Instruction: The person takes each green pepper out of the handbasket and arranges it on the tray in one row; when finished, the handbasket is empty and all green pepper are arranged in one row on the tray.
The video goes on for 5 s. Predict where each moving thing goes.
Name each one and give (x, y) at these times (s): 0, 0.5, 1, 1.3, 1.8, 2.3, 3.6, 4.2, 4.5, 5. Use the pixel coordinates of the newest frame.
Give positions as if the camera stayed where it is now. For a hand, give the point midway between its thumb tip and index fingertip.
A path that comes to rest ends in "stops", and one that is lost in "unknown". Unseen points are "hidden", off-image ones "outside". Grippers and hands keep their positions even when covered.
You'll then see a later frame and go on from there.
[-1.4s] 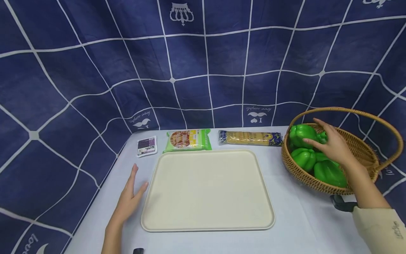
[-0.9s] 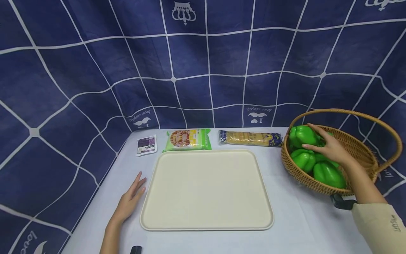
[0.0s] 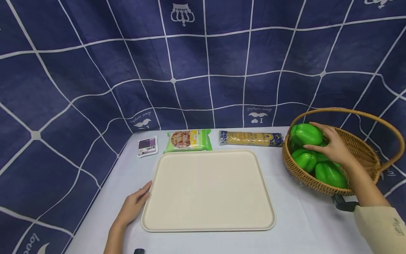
green bell pepper: (306, 135) (310, 141) (282, 147) (255, 145) (218, 147) (203, 157) (201, 165) (180, 160) (165, 163) (156, 165)
right hand: (310, 134) (312, 140) (282, 148) (253, 147) (218, 148) (193, 159) (197, 163) (177, 161) (163, 163) (153, 163)

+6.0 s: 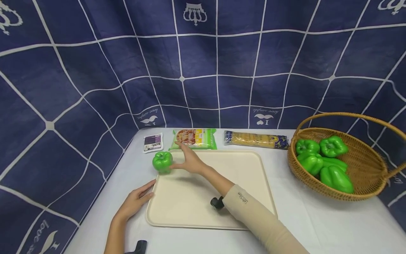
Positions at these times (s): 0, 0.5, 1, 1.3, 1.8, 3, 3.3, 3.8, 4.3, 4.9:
green bell pepper: (336, 179) (336, 179) (336, 179) (336, 179) (336, 179) (338, 175) (338, 166) (336, 151) (334, 152) (332, 156)
right hand: (169, 154) (236, 146) (331, 155) (343, 162) (340, 166) (339, 170) (340, 159) (339, 145) (332, 147) (330, 152)

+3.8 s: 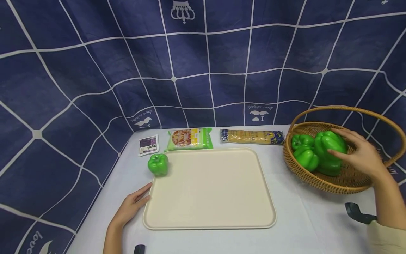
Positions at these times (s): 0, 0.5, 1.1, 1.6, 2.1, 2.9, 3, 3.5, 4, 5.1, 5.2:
green bell pepper: (331, 146) (329, 147) (327, 151) (325, 150) (322, 147) (253, 149) (244, 152) (216, 163) (196, 161) (187, 161) (184, 161)
right hand: (334, 140) (327, 142) (325, 147) (325, 148) (324, 148) (257, 151) (246, 154) (207, 165) (189, 163) (182, 161) (180, 161)

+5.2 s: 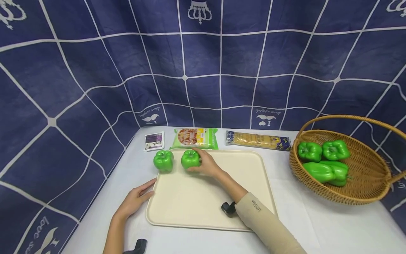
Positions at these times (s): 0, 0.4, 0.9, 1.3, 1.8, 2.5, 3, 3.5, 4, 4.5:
green bell pepper: (190, 159) (182, 159) stops
right hand: (186, 159) (179, 159) (178, 160) (179, 161) (209, 159) (300, 149) (318, 160) (316, 164) (317, 167) (318, 169)

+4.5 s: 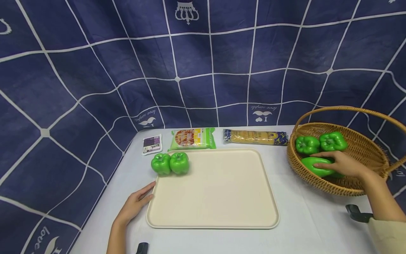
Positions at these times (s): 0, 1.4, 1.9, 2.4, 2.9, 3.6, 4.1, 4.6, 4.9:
green bell pepper: (318, 167) (327, 164) (333, 162) (328, 157) (320, 152) (300, 148) (276, 147) (240, 152) (222, 153)
right hand: (315, 163) (327, 159) (334, 156) (332, 150) (325, 149) (308, 149) (280, 149) (242, 153) (224, 154)

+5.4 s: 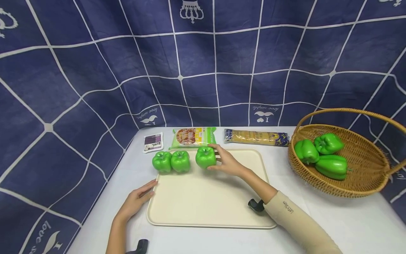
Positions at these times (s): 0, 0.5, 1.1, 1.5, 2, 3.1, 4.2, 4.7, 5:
right hand: (205, 158) (201, 160) (199, 160) (199, 161) (199, 162) (258, 152) (332, 141) (328, 143) (327, 143)

